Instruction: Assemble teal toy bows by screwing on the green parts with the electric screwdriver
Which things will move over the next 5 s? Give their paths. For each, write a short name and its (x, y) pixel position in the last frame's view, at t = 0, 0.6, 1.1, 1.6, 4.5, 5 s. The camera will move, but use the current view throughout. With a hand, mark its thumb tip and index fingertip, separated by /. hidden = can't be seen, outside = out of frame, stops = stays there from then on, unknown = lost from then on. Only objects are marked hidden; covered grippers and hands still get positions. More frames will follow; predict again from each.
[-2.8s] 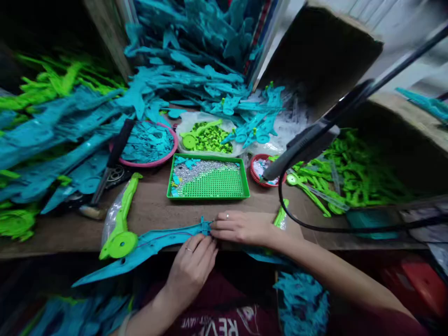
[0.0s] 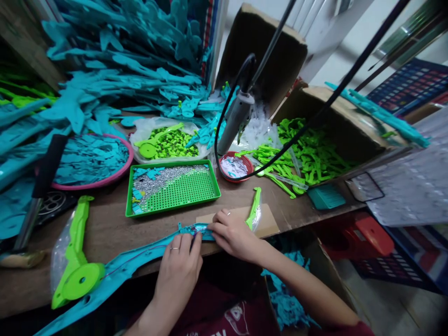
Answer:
left hand: (194, 247)/(199, 233) (195, 246)/(200, 230) (201, 258)/(197, 240) (197, 260)/(196, 250) (124, 217)/(133, 204) (140, 122)/(148, 128)
right hand: (212, 233)/(208, 231) (214, 233)/(211, 228) (213, 241)/(207, 239) (204, 236)/(200, 235) unknown

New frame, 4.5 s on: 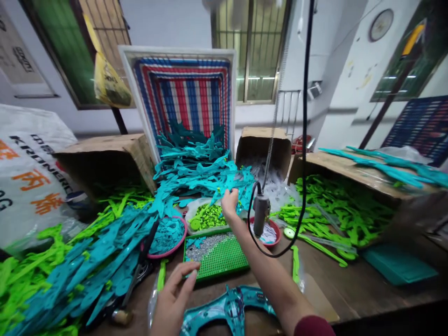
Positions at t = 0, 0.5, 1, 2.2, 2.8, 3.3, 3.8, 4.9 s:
teal bow half with green blades: (231, 304) (231, 304) (231, 304) (231, 304) (234, 297) (239, 298) (232, 303) outside
teal bow cover half: hidden (223, 202) (158, 216) (235, 264) (243, 250) (245, 256) (244, 267) (212, 318)
left hand: (193, 272)/(194, 265) (197, 210)/(200, 212) (156, 226)/(160, 231) (229, 282)/(233, 262) (249, 322)/(244, 306) (257, 316)/(257, 300) outside outside

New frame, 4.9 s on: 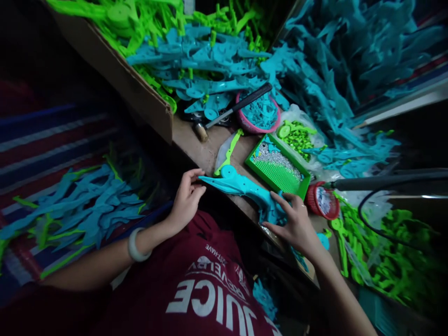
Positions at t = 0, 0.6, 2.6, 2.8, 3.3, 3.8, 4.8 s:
teal bow cover half: (260, 198) (262, 202) (252, 207) (258, 206) (264, 211) stops
gray electric screwdriver: (364, 184) (364, 184) hidden (359, 170) (366, 199) (354, 200) (344, 128)
left hand: (206, 184)/(204, 170) (225, 191)/(233, 169) (266, 229)/(281, 226) (274, 219)/(282, 213) (278, 154)/(274, 151) (302, 189)/(311, 183) (318, 130)/(323, 122)
right hand: (265, 220)/(271, 193) (281, 230)/(286, 199) unknown

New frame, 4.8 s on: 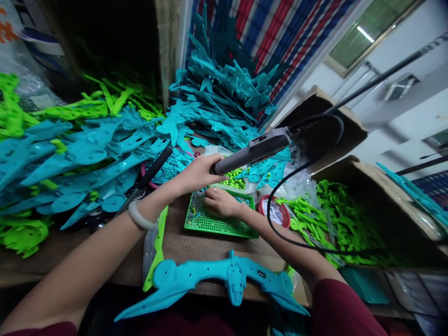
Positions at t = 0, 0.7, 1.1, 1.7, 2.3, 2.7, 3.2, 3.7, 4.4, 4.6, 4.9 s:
teal bow cover half: (230, 273) (230, 273) (230, 273) (224, 272) (224, 270) (222, 271) (225, 272) (218, 273) (224, 271) stops
gray electric screwdriver: (252, 153) (259, 158) (262, 168) (297, 197) (251, 201) (250, 199) (306, 247) (281, 280) (252, 192) (305, 223) (326, 299)
left hand: (227, 178)/(227, 170) (227, 187)/(226, 176) (231, 196)/(227, 183) (214, 317)/(225, 294) (235, 299)/(244, 282) (235, 298)/(244, 283) (233, 301)/(243, 285) (233, 300)/(242, 290) (232, 296)/(242, 280) (232, 297)/(239, 282) (232, 298)/(240, 283)
right hand: (201, 210)/(202, 207) (202, 209)/(205, 211) (231, 208)/(230, 201) (269, 202)/(272, 190) (226, 206)/(231, 198) (224, 205)/(229, 198) (264, 248)/(270, 230) (234, 272)/(234, 259) (226, 197)/(231, 189) (264, 224)/(268, 215) (281, 298)/(286, 274)

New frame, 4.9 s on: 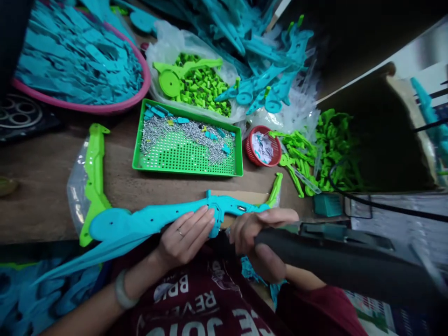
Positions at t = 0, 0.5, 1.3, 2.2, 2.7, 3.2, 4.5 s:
gray electric screwdriver: (336, 257) (371, 245) (411, 231) (375, 186) (359, 152) (360, 145) (254, 107)
left hand: (206, 235)/(215, 222) (210, 240)/(217, 223) (219, 139)/(218, 141) (216, 140)/(214, 141) (217, 155)/(207, 161) (225, 156)/(215, 158) (213, 237)/(225, 237)

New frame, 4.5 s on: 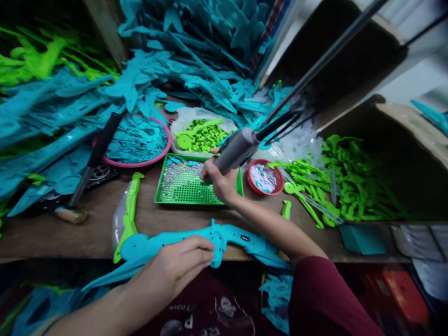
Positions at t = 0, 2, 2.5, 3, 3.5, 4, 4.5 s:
teal bow cover half: (210, 237) (194, 235) (210, 235) (208, 233) (202, 234) (209, 241) (215, 247)
gray electric screwdriver: (234, 153) (298, 240) (330, 224) (218, 193) (164, 184) (201, 199) (203, 157)
left hand: (207, 259)/(218, 260) (234, 239)/(234, 234) (233, 283)/(233, 278) (116, 265)/(134, 265) (123, 269)/(118, 260) (133, 271)/(146, 273) (141, 278)/(148, 276)
right hand: (206, 157)/(208, 153) (250, 240)/(248, 227) (278, 220)/(279, 203) (195, 200)/(193, 185) (139, 200)/(136, 181) (174, 205)/(174, 191) (171, 170)/(174, 162)

